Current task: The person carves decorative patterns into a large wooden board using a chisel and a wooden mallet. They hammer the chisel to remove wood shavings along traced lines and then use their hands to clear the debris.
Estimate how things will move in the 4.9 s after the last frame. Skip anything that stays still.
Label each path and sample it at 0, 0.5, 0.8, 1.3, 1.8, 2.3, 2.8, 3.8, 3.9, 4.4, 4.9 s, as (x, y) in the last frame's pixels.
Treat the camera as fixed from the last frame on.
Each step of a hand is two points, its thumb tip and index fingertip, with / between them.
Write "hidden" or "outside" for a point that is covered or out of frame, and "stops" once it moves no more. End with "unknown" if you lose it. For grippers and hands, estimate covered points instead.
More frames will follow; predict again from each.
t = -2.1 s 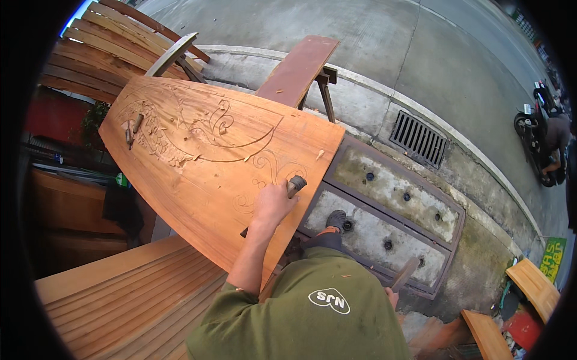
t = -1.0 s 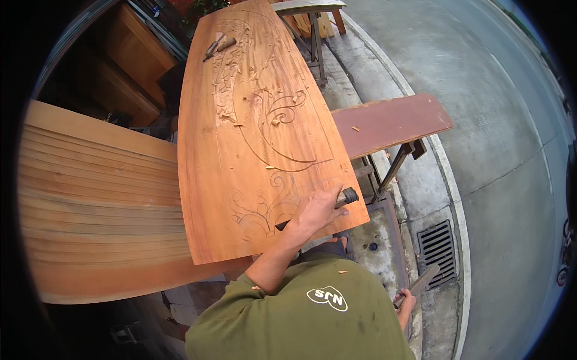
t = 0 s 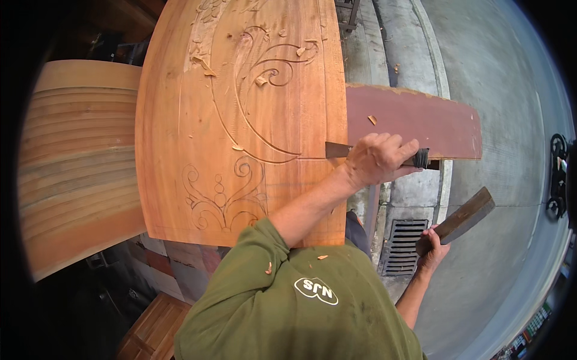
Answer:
wide flat chisel with black-capped handle: (377, 155) (377, 154) (375, 152) (374, 152) (372, 153) (367, 150) (364, 150) (360, 151) (358, 150) stops
dark wooden block mallet: (456, 221) (438, 177) (427, 175) (453, 178) (459, 188) (424, 170) (449, 169) (416, 169) (422, 170) (445, 184) (408, 169)
left hand: (412, 170)/(413, 145) (408, 166)/(410, 141) (405, 166)/(407, 145) (404, 164)/(399, 149) (403, 163)/(397, 149) (401, 161)/(395, 145) (400, 159)/(391, 145) (394, 161)/(385, 147) (394, 162)/(384, 147) (395, 163)/(383, 149) (389, 161)/(380, 148)
right hand: (434, 230)/(438, 227) (415, 200)/(431, 187) (409, 201)/(428, 179) (426, 194)/(433, 187) (422, 193)/(432, 183) (403, 200)/(431, 175) (420, 194)/(432, 183) (392, 198)/(419, 176) (395, 197)/(417, 180) (410, 188)/(416, 183) (389, 196)/(404, 182)

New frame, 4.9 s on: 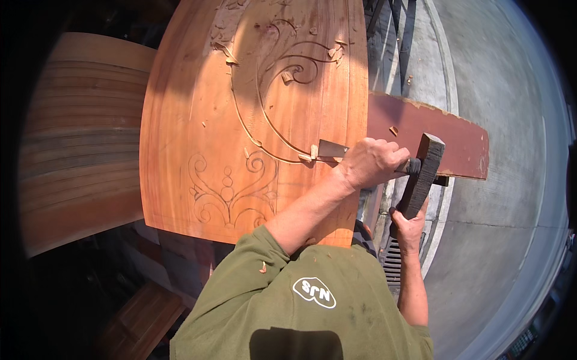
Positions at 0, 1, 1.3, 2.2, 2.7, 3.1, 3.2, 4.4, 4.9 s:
wide flat chisel with black-capped handle: (370, 157) (393, 171) (394, 169) (385, 163) (379, 160) (376, 160) (377, 160) (370, 162) (369, 162)
dark wooden block mallet: (418, 182) (468, 218) (474, 207) (465, 186) (435, 176) (433, 177) (454, 178) (421, 185) (437, 194)
left hand: (402, 171)/(395, 159) (418, 179)/(427, 165) (420, 177)/(428, 160) (414, 168)/(416, 155) (412, 168)/(411, 153) (408, 170)/(407, 156) (409, 169)/(407, 155) (399, 177)/(399, 162) (400, 176)/(399, 160)
right hand: (397, 206)/(413, 194) (435, 228)/(453, 219) (433, 216)/(446, 207) (428, 204)/(447, 189) (412, 203)/(434, 183) (408, 208)/(434, 183) (420, 200)/(440, 183) (394, 211)/(420, 191) (397, 208)/(414, 199)

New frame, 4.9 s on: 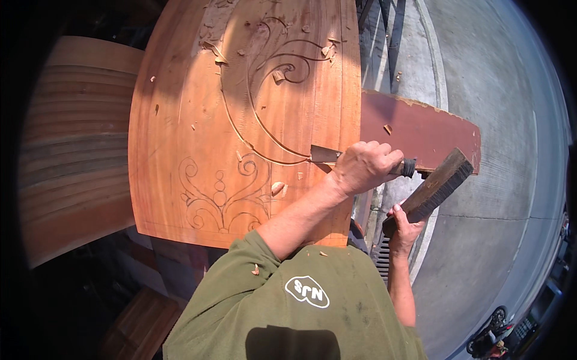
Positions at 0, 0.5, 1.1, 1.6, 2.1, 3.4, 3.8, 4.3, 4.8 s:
wide flat chisel with black-capped handle: (363, 161) (293, 201) (278, 204) (272, 193) (286, 189) (235, 160) (236, 157) (376, 196) (387, 167)
dark wooden block mallet: (431, 191) (409, 224) (371, 246) (347, 259) hidden hidden (347, 257) (386, 267) (449, 258)
left hand: (394, 174)/(393, 159) (322, 210)/(334, 186) (313, 215)/(324, 183) (316, 200)/(318, 171) (313, 193)/(317, 178) (257, 155)/(261, 128) (259, 148)/(264, 123) (399, 227)/(411, 204) (418, 195)/(424, 169)
right hand: (392, 206)/(408, 197) (386, 238)/(414, 227) (341, 288)/(359, 284) (329, 275)/(342, 269) (330, 267)/(342, 264) (334, 253)/(344, 251) (332, 266)/(341, 264) (362, 272)/(376, 270) (418, 260)/(430, 259)

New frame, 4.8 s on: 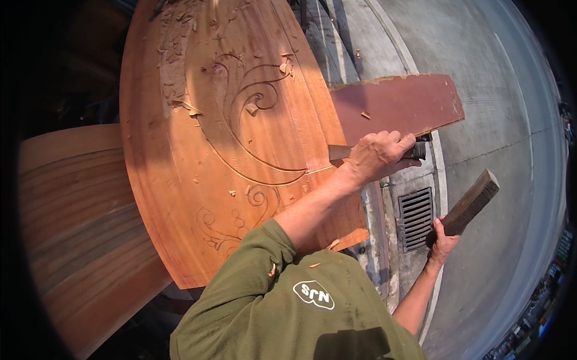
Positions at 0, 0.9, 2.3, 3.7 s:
wide flat chisel with black-capped handle: (377, 151) (372, 149) (362, 146) (358, 144)
dark wooden block mallet: (465, 208) (444, 166) (414, 162) (446, 160)
left hand: (414, 165)/(410, 140) (400, 151)/(395, 141) (393, 152)/(388, 139) (391, 149)/(384, 133)
right hand: (438, 220)/(448, 215) (424, 190)/(441, 169) (400, 192)/(421, 162) (413, 177)/(423, 163)

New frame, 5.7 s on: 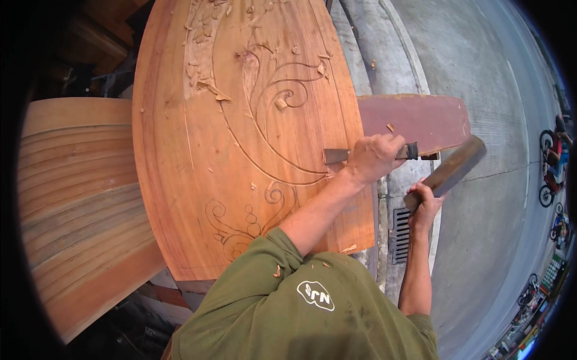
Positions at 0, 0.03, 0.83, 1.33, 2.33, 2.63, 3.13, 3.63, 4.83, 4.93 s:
wide flat chisel with black-capped handle: (371, 154) (369, 154) (366, 149) (363, 150) (358, 147) (360, 146) (353, 146) (357, 149) (350, 146) (348, 146)
dark wooden block mallet: (448, 174) (416, 164) (417, 163) (439, 166) (411, 156) (456, 167) (408, 155) (464, 172) (404, 151) (412, 153)
left hand: (400, 162)/(395, 148) (400, 161)/(394, 148) (400, 157)/(396, 134) (399, 155)/(391, 135) (394, 149)/(386, 134) (390, 149)/(386, 132) (385, 151)/(380, 135) (396, 154)/(384, 137) (383, 149)/(378, 131) (381, 148)/(376, 131)
right hand: (417, 184)/(428, 171) (411, 190)/(426, 171) (399, 194)/(421, 165) (418, 189)/(434, 170) (400, 184)/(419, 161) (424, 174)/(432, 165) (395, 189)/(418, 153) (430, 174)/(436, 164) (397, 178)/(413, 156) (399, 181)/(416, 155)

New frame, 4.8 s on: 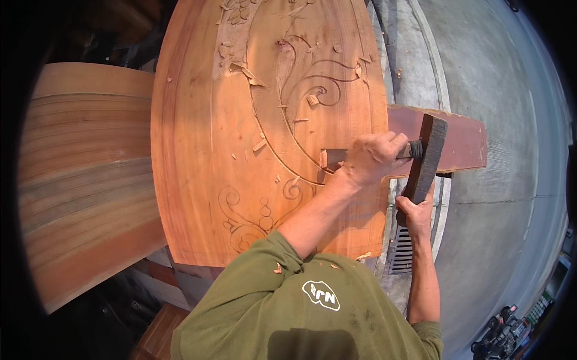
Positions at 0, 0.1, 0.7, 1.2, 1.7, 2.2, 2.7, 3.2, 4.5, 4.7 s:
wide flat chisel with black-capped handle: (373, 153) (371, 153) (369, 147) (362, 143) (360, 138) (352, 129) (214, 122) (210, 117) (198, 151) (203, 216)
dark wooden block mallet: (423, 166) (430, 168) (441, 157) (437, 144) (458, 138) (425, 114) (361, 191) (300, 229) (317, 233) (317, 233)
left hand: (405, 161)/(403, 142) (403, 160)/(401, 142) (403, 152)/(399, 136) (397, 145)/(394, 127) (397, 135)/(390, 117) (389, 113)/(376, 98) (244, 93)/(228, 84) (239, 94)/(221, 80) (255, 111)/(243, 85) (364, 261)/(384, 256)
right hand: (412, 191)/(431, 172) (414, 194)/(433, 172) (427, 179)/(442, 161) (425, 176)/(443, 145) (425, 163)/(437, 137) (411, 154)/(425, 110) (364, 232)/(386, 184) (323, 246)/(324, 215) (350, 299)/(344, 291) (345, 305)/(339, 296)

